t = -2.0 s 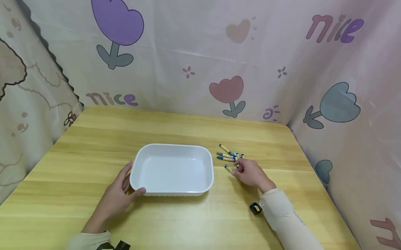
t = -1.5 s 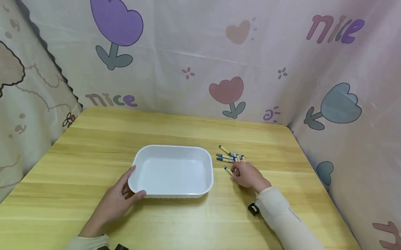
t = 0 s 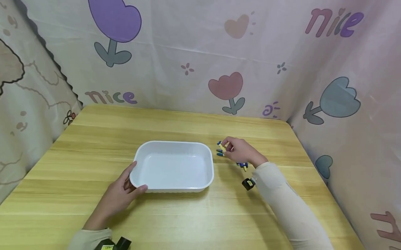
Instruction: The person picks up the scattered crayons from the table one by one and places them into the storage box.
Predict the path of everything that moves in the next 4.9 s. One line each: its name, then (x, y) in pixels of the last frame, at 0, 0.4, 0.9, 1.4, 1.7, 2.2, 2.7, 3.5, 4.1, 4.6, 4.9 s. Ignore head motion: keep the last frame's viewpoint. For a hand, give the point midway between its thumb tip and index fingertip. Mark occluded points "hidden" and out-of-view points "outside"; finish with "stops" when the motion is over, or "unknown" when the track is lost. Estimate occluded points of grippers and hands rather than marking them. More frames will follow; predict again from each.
green crayon with yellow wrapper: (223, 148) (218, 147) (209, 146) (202, 150) (197, 152) (189, 154) (186, 159) (176, 187) stops
right hand: (220, 151) (213, 148) (204, 148) (193, 149) (187, 151) (180, 154) (178, 160) (178, 159) (186, 149) (211, 142) (225, 143)

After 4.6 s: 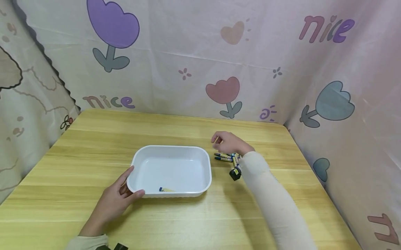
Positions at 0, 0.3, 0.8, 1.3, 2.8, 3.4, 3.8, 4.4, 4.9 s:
dark blue crayon with yellow wrapper: (242, 162) (242, 162) (242, 162) (243, 162) (235, 151) (226, 150) (217, 149) (210, 150) (204, 154)
right hand: (208, 145) (222, 146) (237, 153) (239, 160) (228, 149) (218, 147) (209, 146) (199, 145) (192, 149)

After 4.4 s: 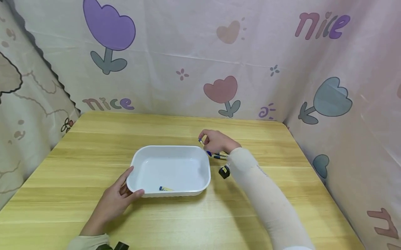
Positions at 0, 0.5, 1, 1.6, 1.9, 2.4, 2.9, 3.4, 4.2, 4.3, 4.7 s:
dark blue crayon with yellow wrapper: (205, 147) (199, 151) (194, 155) (189, 160) (186, 164) (177, 185) stops
right hand: (197, 145) (190, 148) (184, 154) (179, 160) (177, 165) (175, 167) (179, 159) (193, 147) (225, 146) (228, 147) (235, 154)

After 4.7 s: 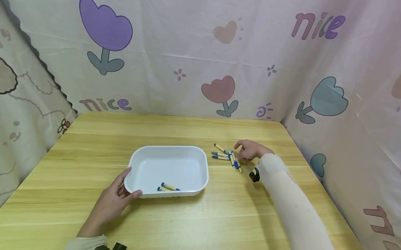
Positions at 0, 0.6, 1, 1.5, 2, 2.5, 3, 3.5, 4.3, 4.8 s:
yellow crayon with yellow wrapper: (239, 165) (239, 165) (239, 164) (240, 163) (230, 159) (221, 157) (212, 154) (205, 155) (193, 160) (186, 163)
right hand: (233, 154) (233, 160) (234, 159) (232, 155) (222, 153) (212, 151) (203, 149) (196, 149) (182, 157) (175, 161)

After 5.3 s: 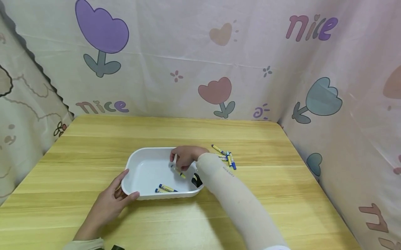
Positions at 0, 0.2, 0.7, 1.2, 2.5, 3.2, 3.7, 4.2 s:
bright blue crayon with yellow wrapper: (232, 162) (232, 162) hidden hidden (233, 162) (233, 160) (228, 157) (220, 152)
right hand: (170, 167) (170, 167) (172, 157) (189, 147) (227, 158) (227, 154) (222, 151) (212, 147)

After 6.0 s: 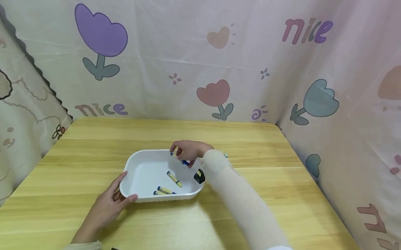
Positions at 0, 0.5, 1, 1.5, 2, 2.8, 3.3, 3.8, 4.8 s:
bright blue crayon with yellow wrapper: (180, 160) (178, 167) (179, 175) stops
dark-tipped crayon with yellow wrapper: (228, 163) (228, 163) (228, 163) hidden hidden (228, 163) (229, 162) (225, 158) (208, 153)
right hand: (169, 158) (169, 168) (170, 168) (173, 154) (199, 145) (223, 160) (224, 159) (218, 154) (200, 150)

